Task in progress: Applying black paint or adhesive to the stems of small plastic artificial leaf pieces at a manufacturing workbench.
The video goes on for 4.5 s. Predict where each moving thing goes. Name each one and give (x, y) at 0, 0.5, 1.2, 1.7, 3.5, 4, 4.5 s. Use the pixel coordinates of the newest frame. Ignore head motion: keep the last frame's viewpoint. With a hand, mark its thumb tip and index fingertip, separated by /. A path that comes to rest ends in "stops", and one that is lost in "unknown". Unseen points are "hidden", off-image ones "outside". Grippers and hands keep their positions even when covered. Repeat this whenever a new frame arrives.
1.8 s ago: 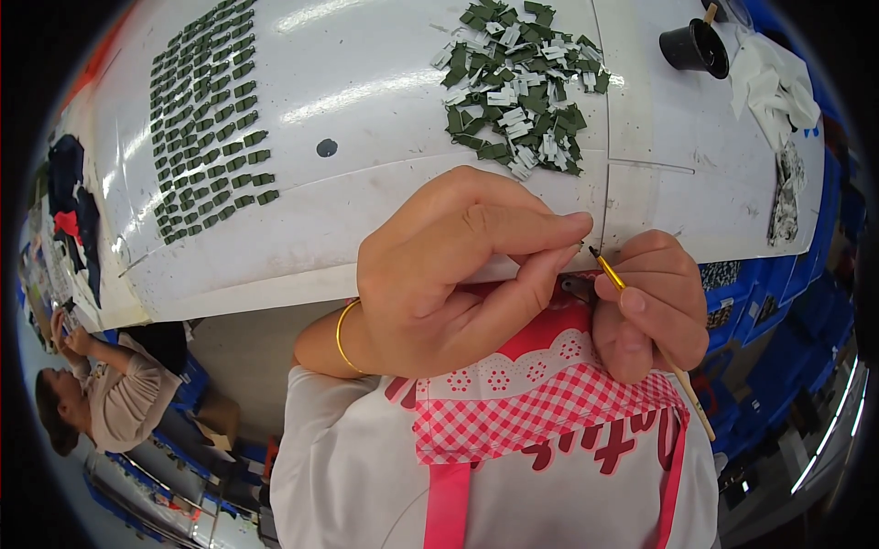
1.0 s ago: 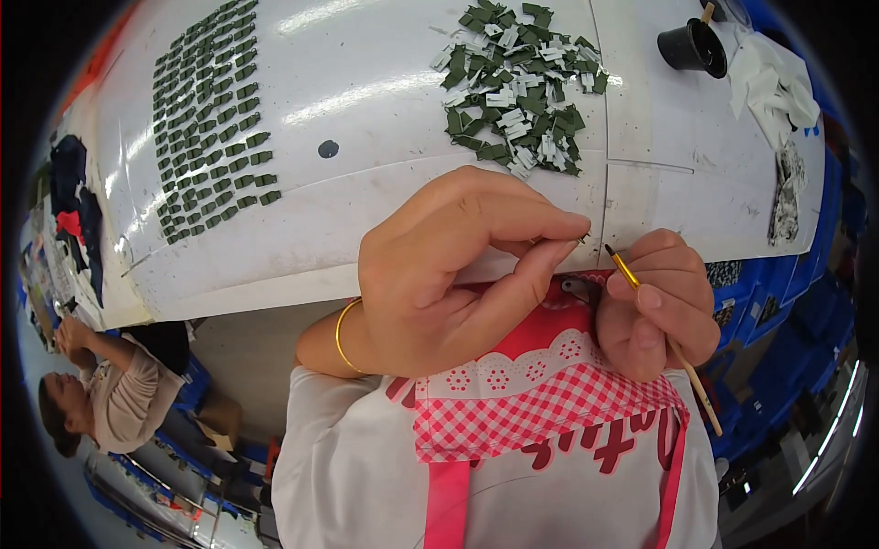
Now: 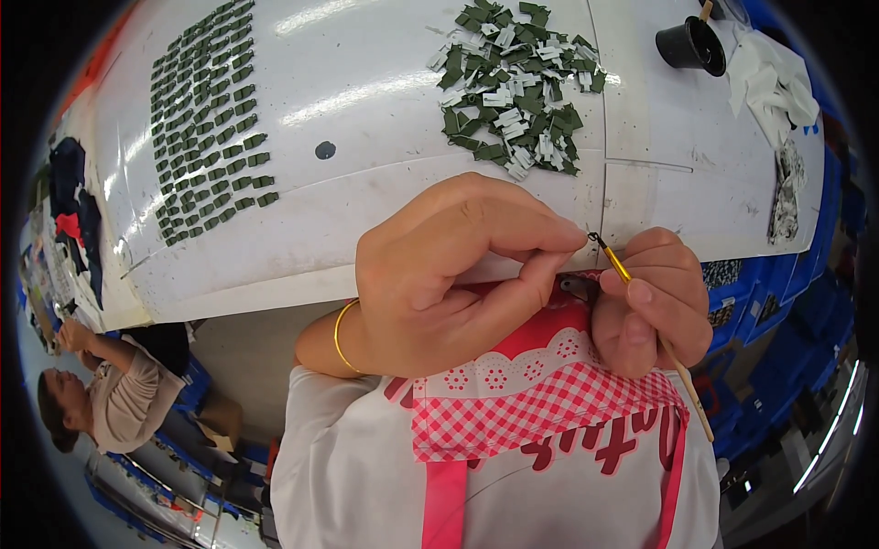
thin wooden paintbrush with gold ferrule: (662, 336) hidden hidden (663, 341) (649, 348) stops
small green plastic leaf piece: (589, 237) (590, 238) (585, 246) (587, 245) (548, 265) hidden hidden
left hand: (534, 255)/(558, 240) (535, 257)/(561, 240) (546, 269)/(559, 246) (543, 265)/(564, 247) (533, 255)/(554, 253) unknown

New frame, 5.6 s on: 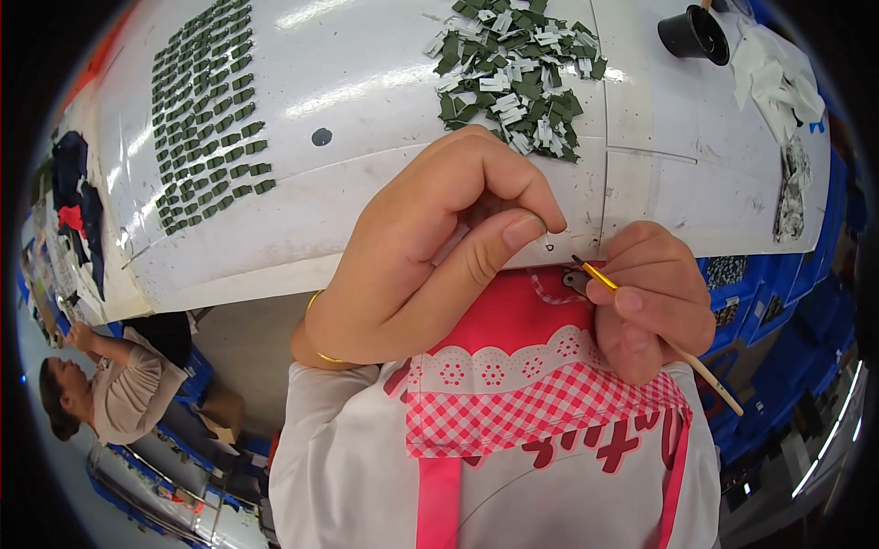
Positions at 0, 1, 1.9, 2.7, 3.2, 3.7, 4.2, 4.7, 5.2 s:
thin wooden paintbrush with gold ferrule: (662, 336) (650, 333) (665, 332) (652, 333) (653, 332) (654, 330) (670, 328) (677, 327) (652, 337)
small green plastic leaf piece: (547, 240) (571, 231) (564, 223) (567, 236) stops
left hand: (522, 232)/(541, 220) (527, 255)/(543, 245) (518, 226)/(535, 216) (519, 250)/(535, 240) (519, 249)/(537, 243) (519, 249)/(540, 241) (520, 252)/(533, 239) (511, 257)/(529, 228) (514, 255)/(536, 239)
right hand: (619, 326)/(614, 304) (608, 318)/(606, 291) (633, 326)/(626, 293) (616, 321)/(609, 294) (595, 304)/(603, 293) (599, 301)/(609, 290) (638, 326)/(632, 293) (642, 328)/(639, 291) (611, 325)/(609, 302)

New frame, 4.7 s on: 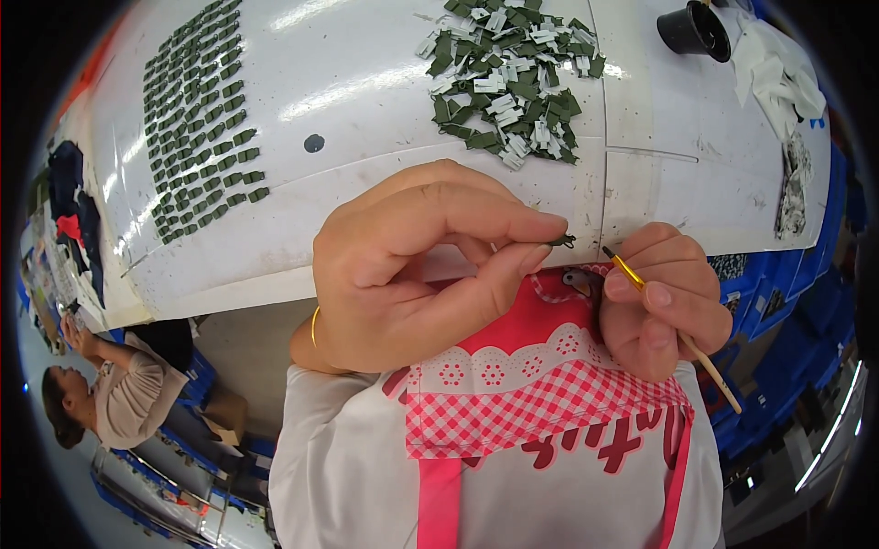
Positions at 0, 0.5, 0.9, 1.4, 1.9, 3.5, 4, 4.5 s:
thin wooden paintbrush with gold ferrule: (679, 331) (653, 340) (664, 336) (677, 332) (678, 327) (678, 318) stops
small green plastic leaf piece: (560, 242) (567, 244) (565, 242) (556, 239) (538, 242) (161, 195) stops
left hand: (510, 260)/(528, 231) (513, 258)/(535, 243) (510, 259)/(531, 237) (522, 246)/(537, 225) (478, 248)/(495, 215) (158, 209)/(157, 207) (164, 201)/(161, 202) (166, 198)/(162, 199)
right hand: (643, 331)/(640, 295) (612, 328)/(609, 306) (621, 324)/(619, 297) (644, 328)/(642, 294) (646, 306)/(645, 278) (643, 279)/(639, 253) (644, 276)/(641, 251) (638, 271)/(637, 250)

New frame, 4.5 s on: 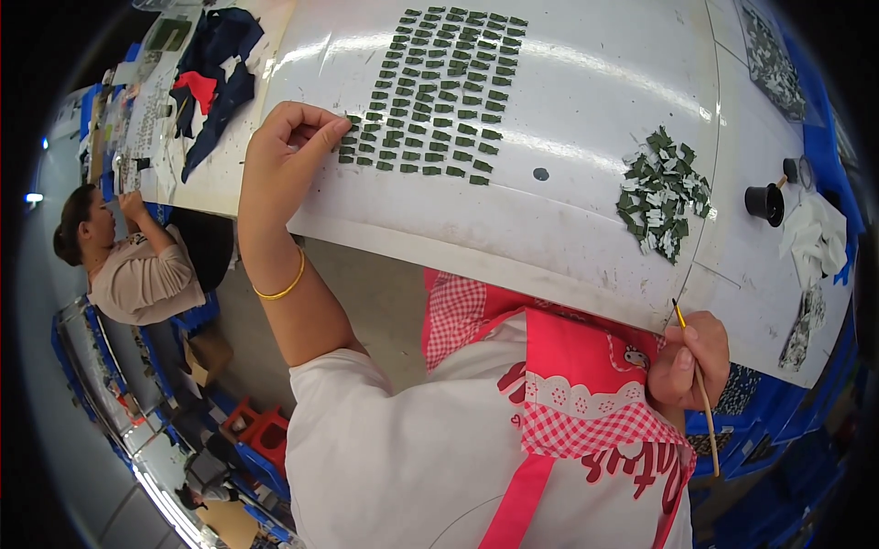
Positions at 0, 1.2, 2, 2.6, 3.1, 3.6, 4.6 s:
thin wooden paintbrush with gold ferrule: (700, 382) (703, 386) (703, 388) (741, 372) (768, 349) (763, 349) (830, 284)
left hand: (344, 127)/(337, 125) (606, 239)/(627, 212) (613, 239)/(630, 224) (624, 264)/(638, 252) (593, 346)/(594, 339) (583, 352)/(580, 334) (579, 327)/(597, 310)
right hand: (681, 350)/(688, 331) (678, 349)/(687, 337) (674, 346)/(683, 336) (726, 352)/(724, 335) (760, 335)/(750, 324) (754, 332)/(743, 321) (802, 249)/(796, 232)

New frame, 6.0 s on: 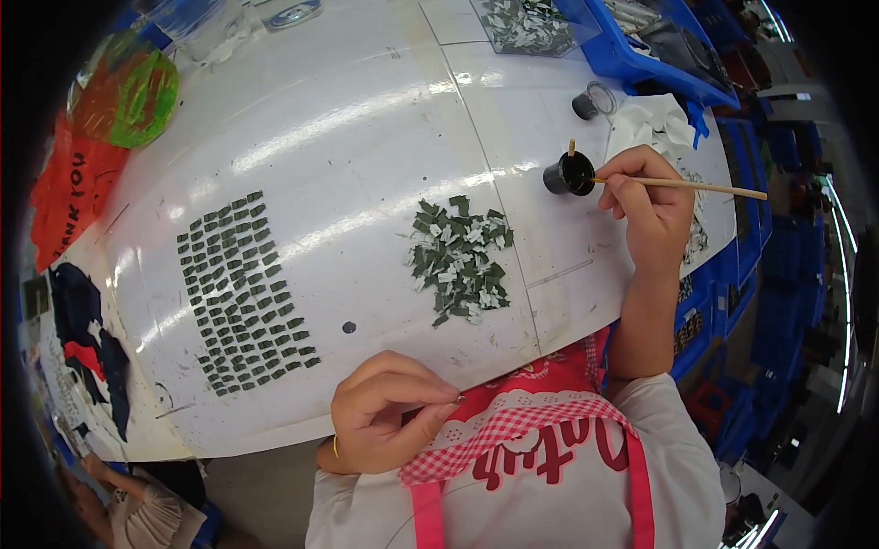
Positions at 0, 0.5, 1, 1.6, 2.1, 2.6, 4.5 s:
thin wooden paintbrush with gold ferrule: (676, 184) (682, 191) (669, 299) (590, 387) (568, 395) stops
small green plastic leaf piece: (459, 398) (453, 396) (448, 370) (499, 350) (502, 353) hidden (499, 353)
left hand: (449, 405)/(449, 393) (444, 402)/(444, 390) (439, 381)/(431, 368) (474, 370)/(480, 358) (478, 379)/(487, 363) unknown
right hand: (616, 180)/(602, 173) (628, 181)/(612, 174) (656, 297)/(642, 289) (560, 391)/(550, 378) (544, 393)/(533, 380) (547, 387)/(536, 377) (544, 391)/(530, 381)

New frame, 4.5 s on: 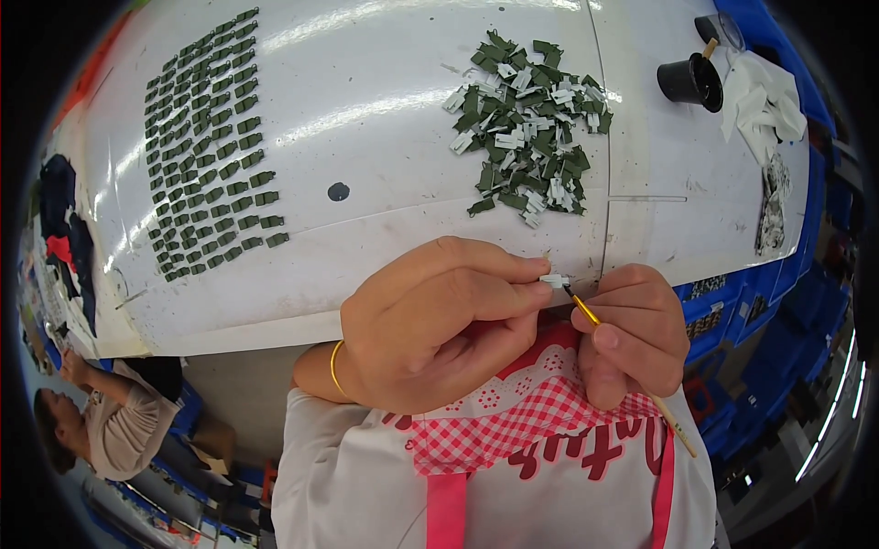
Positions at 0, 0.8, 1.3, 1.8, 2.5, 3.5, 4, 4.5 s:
thin wooden paintbrush with gold ferrule: (633, 372) (654, 369) (640, 363) (634, 364) (634, 368) (812, 165) (822, 253) (642, 368)
small green plastic leaf piece: (555, 280) (546, 282) hidden hidden hidden (535, 258) (532, 260) (551, 256)
left hand: (515, 308)/(529, 302) (516, 306)/(533, 289) (512, 302)/(553, 271) (512, 302)/(554, 271) (511, 299)/(553, 270) (497, 289)/(517, 261) (497, 287)/(517, 258) (505, 283)/(529, 265)
right hand: (595, 350)/(588, 334) (624, 361)/(621, 340) (607, 351)/(599, 331) (593, 344)/(581, 320) (592, 343)/(578, 323) (749, 119)/(731, 100) (786, 194)/(777, 161) (597, 340)/(587, 324)

